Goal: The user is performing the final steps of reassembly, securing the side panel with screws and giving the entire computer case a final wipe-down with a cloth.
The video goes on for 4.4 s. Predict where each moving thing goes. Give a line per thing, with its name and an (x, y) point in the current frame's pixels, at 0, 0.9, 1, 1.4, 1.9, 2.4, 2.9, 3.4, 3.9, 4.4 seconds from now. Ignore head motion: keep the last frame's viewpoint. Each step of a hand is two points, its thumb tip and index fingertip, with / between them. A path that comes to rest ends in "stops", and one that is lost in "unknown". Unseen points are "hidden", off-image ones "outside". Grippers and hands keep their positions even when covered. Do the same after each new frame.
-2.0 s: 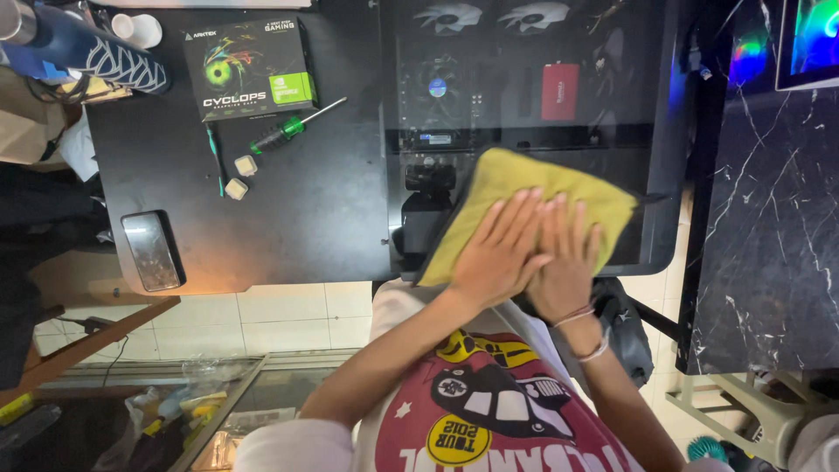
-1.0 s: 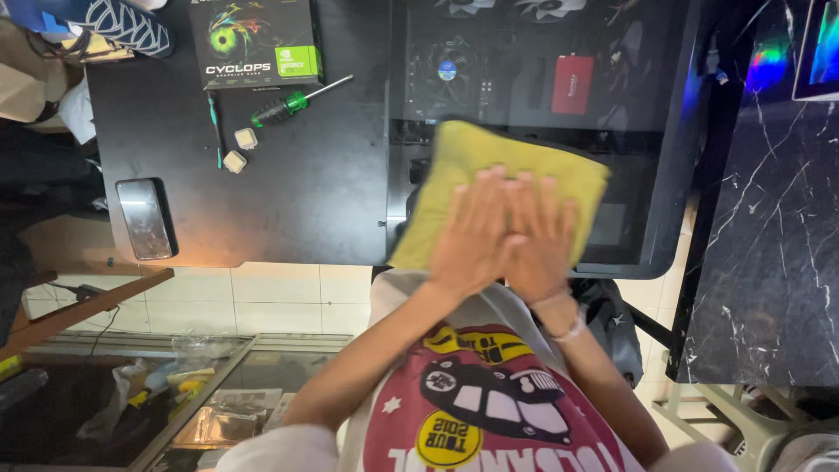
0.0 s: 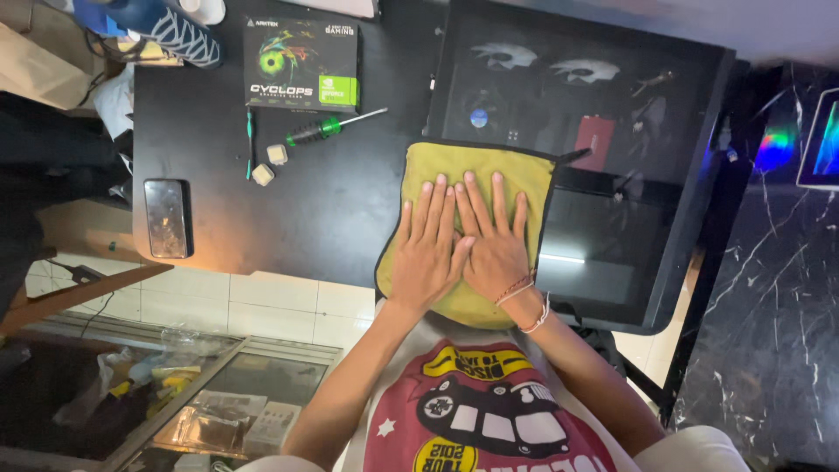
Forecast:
yellow and gray cloth: (465, 229) (540, 72) (584, 80) (637, 102) (488, 67) (472, 201) (586, 263) (581, 259) (637, 192) (640, 84)
left hand: (475, 244)/(455, 196) (584, 48)/outside (633, 59)/(616, 5) (688, 101)/(692, 47) (486, 35)/outside (461, 223)/(439, 179) (599, 315)/(593, 260) (607, 313)/(608, 249) (718, 215)/(728, 159) (693, 62)/(697, 11)
right hand: (456, 242)/(458, 194) (559, 50)/(564, 3) (616, 51)/(616, 10) (667, 98)/(701, 55) (473, 34)/outside (443, 218)/(440, 172) (565, 299)/(588, 260) (554, 286)/(600, 246) (661, 203)/(712, 170) (668, 53)/(710, 13)

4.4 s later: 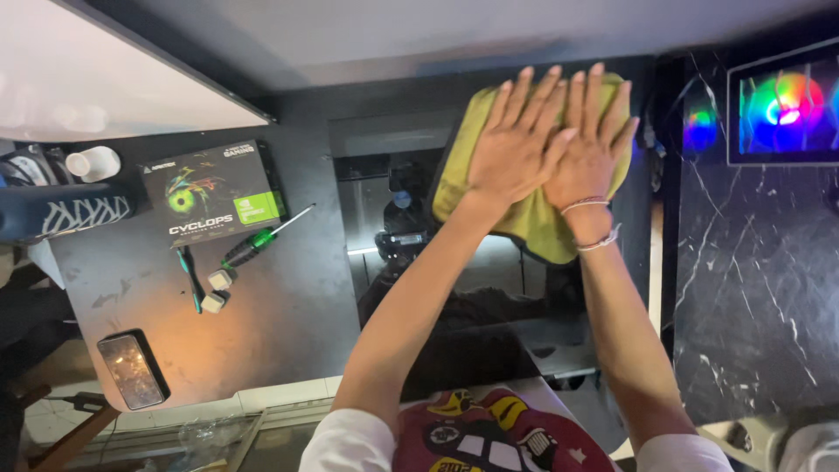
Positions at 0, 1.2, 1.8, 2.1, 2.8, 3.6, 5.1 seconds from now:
yellow and gray cloth: (535, 164) (404, 355) (423, 359) (441, 356) (554, 320) (520, 180) (386, 403)
left hand: (575, 143)/(566, 88) (422, 399)/(380, 368) (447, 411)/(408, 373) (479, 412)/(436, 365) (602, 375)/(590, 313) (550, 185)/(530, 122) (334, 422)/(331, 416)
right hand: (551, 132)/(580, 82) (399, 390)/(380, 353) (419, 386)/(411, 347) (446, 382)/(435, 347) (567, 331)/(588, 293) (523, 160)/(548, 111) (396, 374)/(376, 365)

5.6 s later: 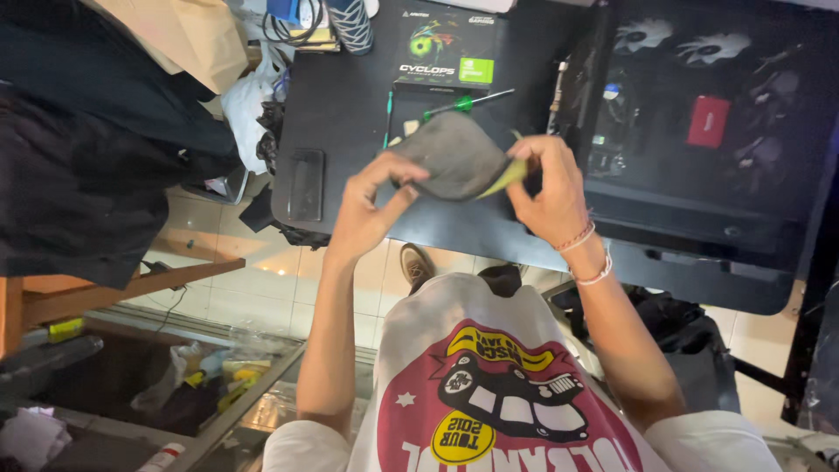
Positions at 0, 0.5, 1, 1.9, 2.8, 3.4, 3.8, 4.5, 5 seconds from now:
yellow and gray cloth: (456, 157) (425, 221) (410, 211) (420, 211) (444, 200) (444, 197) stops
left hand: (421, 200)/(427, 184) (400, 272)/(402, 267) (360, 242)/(341, 230) (399, 193)/(404, 201) (419, 206)/(398, 193) (429, 212)/(432, 209) (448, 225)/(451, 225) (532, 209)/(535, 216) (431, 191)/(433, 189)
right hand: (512, 180)/(521, 167) (475, 256)/(472, 250) (436, 198)/(433, 166) (423, 239)/(422, 222) (457, 211)/(476, 196) (471, 217)/(474, 205) (482, 232)/(483, 227) (563, 224)/(556, 223) (460, 142)/(465, 142)

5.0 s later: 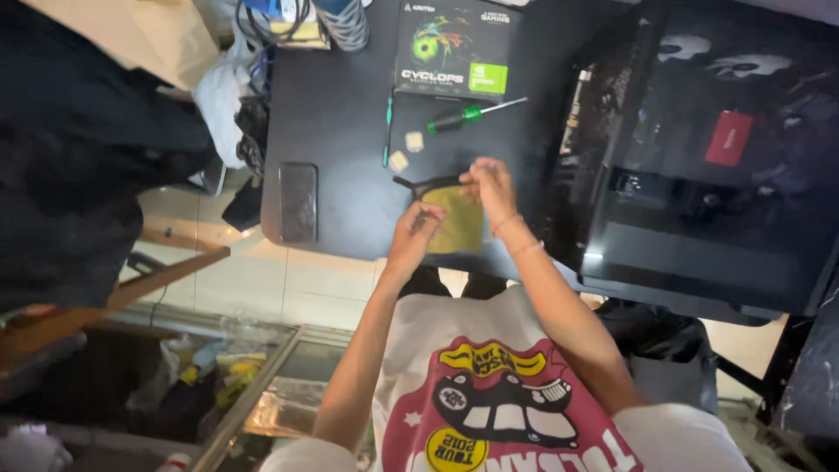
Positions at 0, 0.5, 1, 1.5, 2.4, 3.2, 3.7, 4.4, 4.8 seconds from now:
green and black screwdriver: (471, 114) (471, 120) (475, 217) (500, 233) (504, 228) (505, 228) (504, 229) (494, 195) (523, 79)
left hand: (442, 225)/(443, 221) (423, 183)/(428, 179) (455, 221)/(469, 196) (476, 243)/(495, 222) (483, 240)/(492, 214) (481, 235)/(484, 227) (482, 241)/(491, 215) (473, 205)/(468, 201) (493, 58)/(495, 106)
right hand: (473, 170)/(477, 166) (465, 103)/(470, 123) (498, 207)/(484, 211) (557, 238)/(542, 236) (559, 239)/(551, 234) (545, 233)/(526, 234) (546, 233)/(526, 233) (531, 196)/(516, 198) (562, 63)/(557, 64)

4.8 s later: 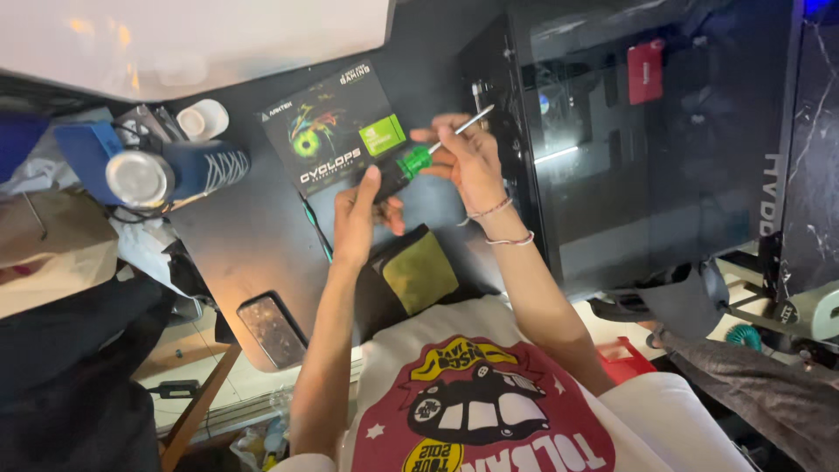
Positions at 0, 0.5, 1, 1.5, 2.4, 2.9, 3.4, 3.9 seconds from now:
green and black screwdriver: (416, 160) (416, 92) (414, 81) (413, 70) (412, 75) stops
left hand: (375, 178)/(401, 213) (369, 91)/(394, 144) (390, 104)/(383, 111) (389, 105)/(378, 72) (383, 107)/(372, 72) (386, 110)/(375, 80) stops
right hand: (445, 137)/(441, 134) (449, 73)/(465, 63) (451, 67)/(465, 58) (457, 58)/(456, 64) (446, 65)/(432, 61) (459, 57)/(440, 59) stops

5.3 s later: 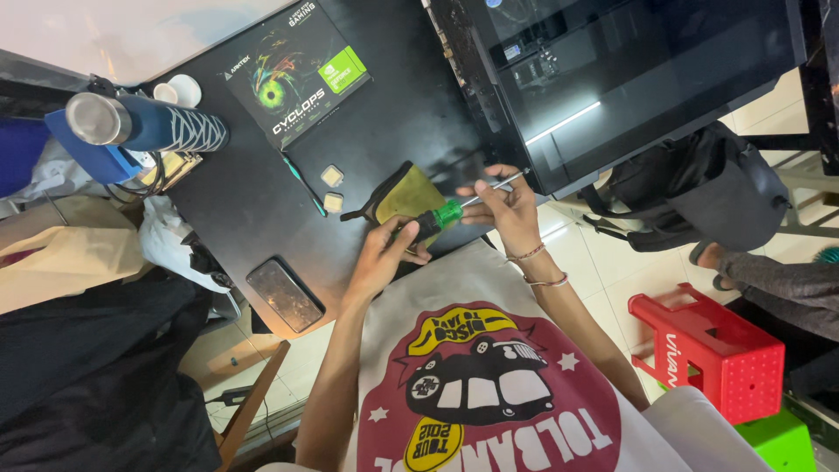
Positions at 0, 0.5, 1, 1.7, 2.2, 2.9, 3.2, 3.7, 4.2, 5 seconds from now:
green and black screwdriver: (447, 211) (447, 212) (447, 209) (445, 205) (445, 204) (445, 206) (446, 206) (401, 176) (340, 32) outside
left hand: (414, 232)/(426, 232) (414, 224)/(424, 245) (414, 219)/(427, 243) (427, 240)/(414, 214) (433, 228)/(435, 215) (437, 234)/(432, 210) (438, 234)/(431, 210) (383, 200)/(385, 188) (315, 51)/(324, 56) outside/(318, 5)
right hand: (480, 190)/(490, 179) (482, 191)/(487, 188) (482, 188)/(489, 185) (484, 186)/(487, 180) (486, 185)/(488, 179) (487, 186)/(487, 179) (487, 185)/(488, 178) (441, 149)/(442, 147) outside outside

